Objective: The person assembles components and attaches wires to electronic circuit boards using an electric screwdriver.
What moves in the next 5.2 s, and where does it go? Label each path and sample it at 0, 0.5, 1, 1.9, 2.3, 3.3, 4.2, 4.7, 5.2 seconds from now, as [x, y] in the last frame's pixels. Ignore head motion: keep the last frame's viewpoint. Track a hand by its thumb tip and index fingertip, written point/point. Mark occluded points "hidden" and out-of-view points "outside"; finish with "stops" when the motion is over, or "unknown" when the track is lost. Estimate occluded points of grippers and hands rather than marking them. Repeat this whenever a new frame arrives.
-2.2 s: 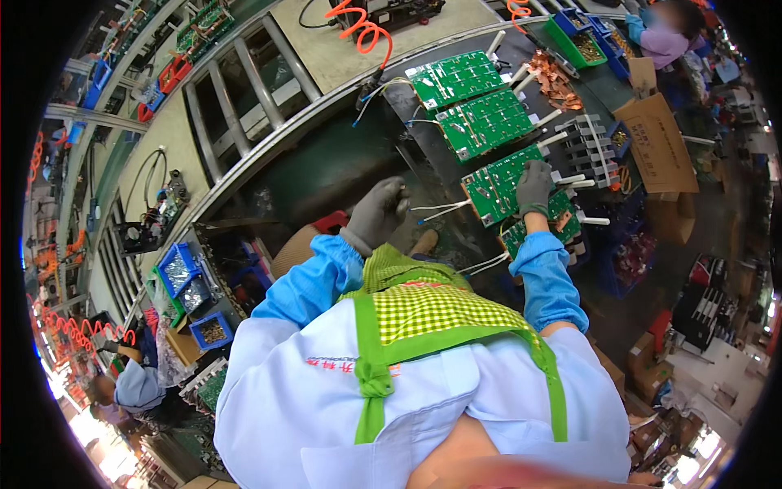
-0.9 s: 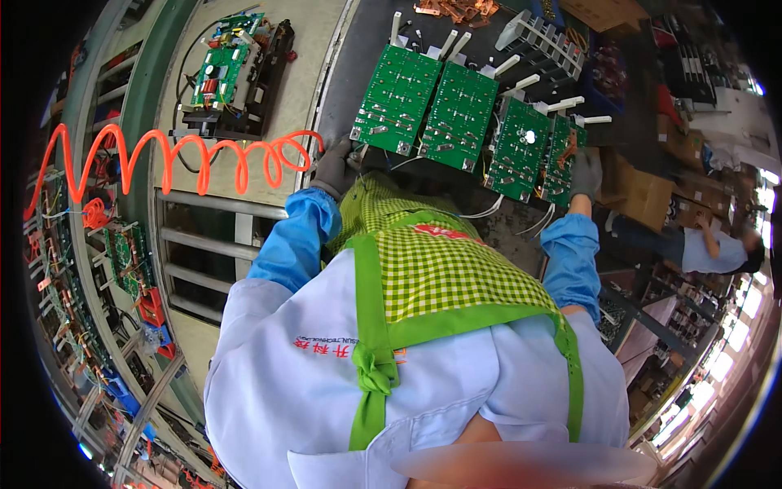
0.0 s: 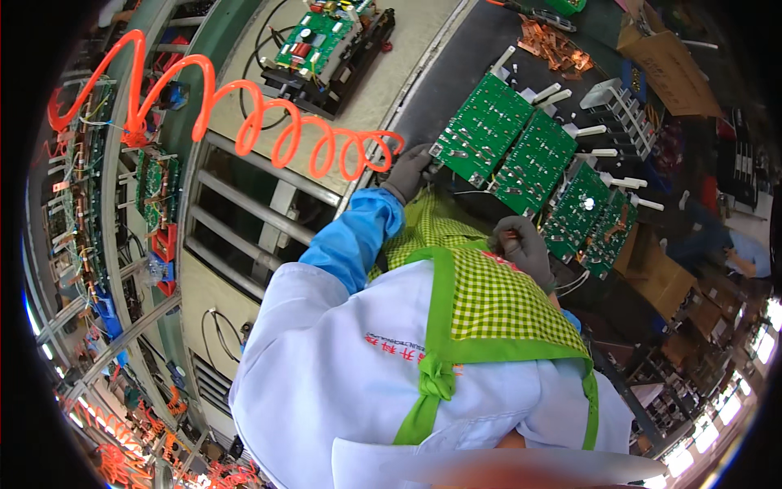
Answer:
bent copper strip: [510, 236] [556, 200] [576, 222] [577, 220] [575, 221] [442, 155] [432, 163] [426, 167] [426, 154]
right hand: [514, 232]/[511, 222] [559, 185]/[559, 178] [576, 216]/[583, 209] [580, 237]/[583, 232] [575, 233]/[582, 220] [458, 152]/[452, 151] [423, 149]/[432, 146] [461, 179]/[472, 163] [568, 215]/[570, 213]

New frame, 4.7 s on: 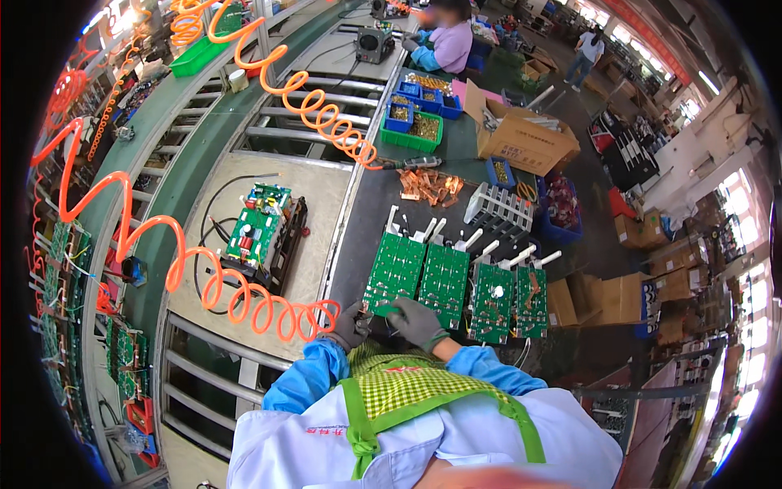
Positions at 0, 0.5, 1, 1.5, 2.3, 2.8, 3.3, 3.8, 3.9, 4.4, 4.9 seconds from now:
bent copper strip: [363, 318] [359, 308] [357, 306] [360, 307] [355, 307] [355, 307] [362, 304] [366, 306] [366, 303] [370, 302] [362, 302]
right hand: [391, 315]/[395, 302] [485, 304]/[487, 302] [499, 289]/[500, 279] [500, 288]/[502, 285] [511, 284]/[511, 280] [492, 284]/[496, 280] [457, 278]/[458, 273] [370, 304]/[365, 299] [370, 304]/[366, 299] [378, 302]/[374, 295] [500, 295]/[501, 289]

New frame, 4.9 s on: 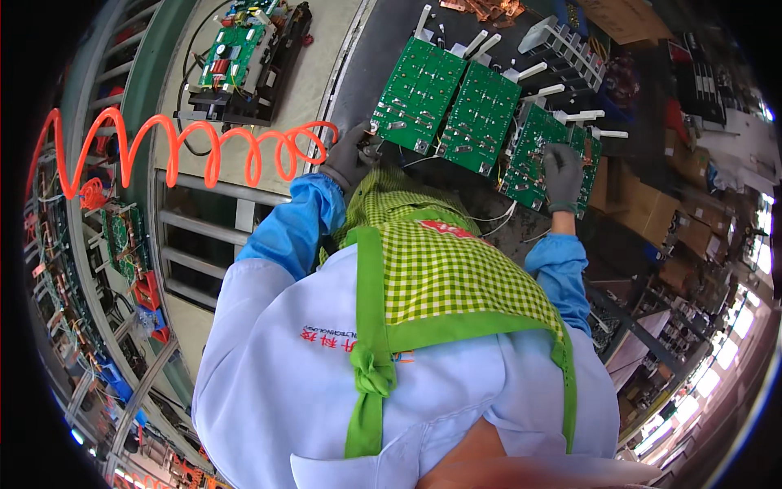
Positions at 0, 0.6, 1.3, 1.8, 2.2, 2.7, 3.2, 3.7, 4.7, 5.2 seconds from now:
right hand: [547, 154]/[549, 148] [536, 139]/[539, 134] [378, 133]/[377, 120] [379, 128]/[379, 120] [378, 128]/[377, 122] [381, 127]/[377, 123] [380, 128]/[381, 121] [381, 129]/[378, 121] [394, 128]/[382, 117] [400, 140]/[395, 127]

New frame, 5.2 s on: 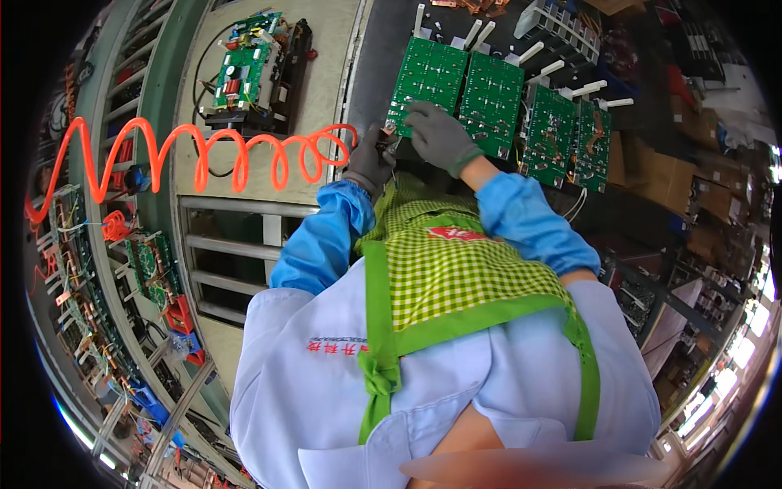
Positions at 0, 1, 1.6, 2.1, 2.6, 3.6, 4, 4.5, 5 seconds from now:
bent copper strip: hidden [553, 141] [499, 174] [488, 162] [448, 149] [439, 145] [428, 149] [426, 148] [437, 143]
left hand: [381, 136]/[387, 134] [446, 160]/[450, 157] [424, 139]/[433, 140] [431, 145]/[437, 137] [430, 145]/[442, 139] [427, 141]/[437, 140] stops
right hand: [417, 134]/[410, 123] [566, 163]/[558, 159] [516, 192]/[512, 185] [506, 179]/[501, 171] [467, 155]/[464, 148] [540, 151]/[540, 143] [600, 133]/[601, 125] [554, 129]/[551, 121] [463, 132]/[459, 125]

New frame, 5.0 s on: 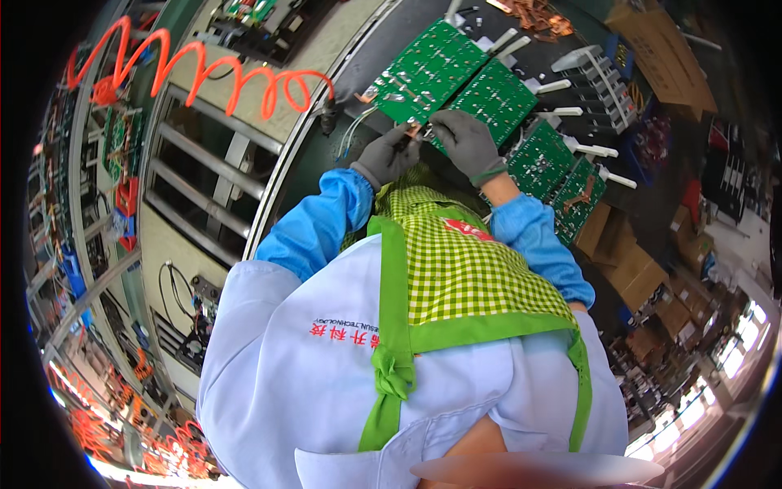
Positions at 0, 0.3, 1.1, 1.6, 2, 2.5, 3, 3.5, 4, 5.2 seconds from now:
bent copper strip: [413, 130] [412, 130] [411, 128] [413, 126] [413, 128] hidden hidden hidden [402, 122] [403, 117]
right hand: [441, 130]/[441, 121] [419, 133]/[416, 121] [503, 156]/[506, 143] [538, 170]/[537, 161] [438, 139]/[436, 127] [412, 135]/[410, 127] [413, 128]/[416, 119] [407, 125]/[403, 115] [409, 121]/[411, 115] [412, 120]/[414, 111]

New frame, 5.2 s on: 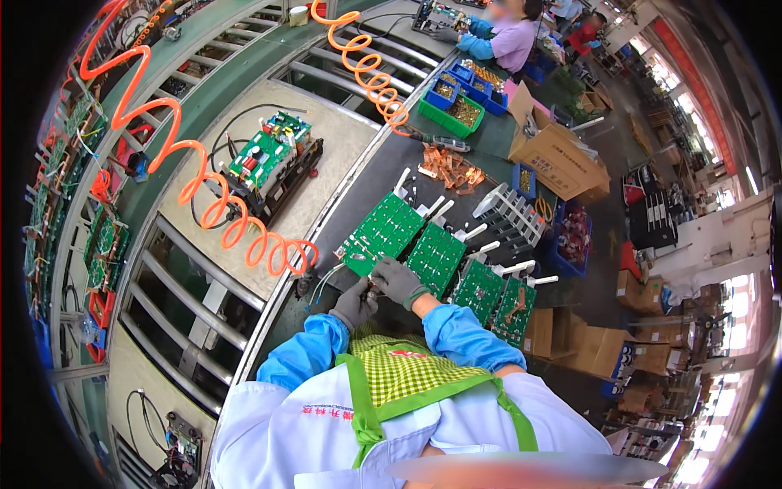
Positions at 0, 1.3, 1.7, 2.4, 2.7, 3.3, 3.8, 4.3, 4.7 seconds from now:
bent copper strip: hidden [522, 299] [524, 304] [426, 319] [406, 315] [397, 318] [413, 319] [406, 299] [399, 296]
left hand: [363, 279]/[371, 282] [360, 306]/[370, 304] [386, 304]/[391, 302] [389, 301]/[390, 287] [399, 325]/[395, 322] [382, 292]/[387, 292] [392, 289]/[396, 293] [384, 289]/[394, 295] [391, 289]/[400, 299]
right hand: [376, 283]/[377, 276] [511, 315]/[517, 310] [512, 313]/[517, 316] [430, 327]/[435, 321] [407, 322]/[412, 315] [402, 323]/[402, 315] [416, 324]/[416, 318] [410, 303]/[411, 298] [400, 302]/[402, 295]

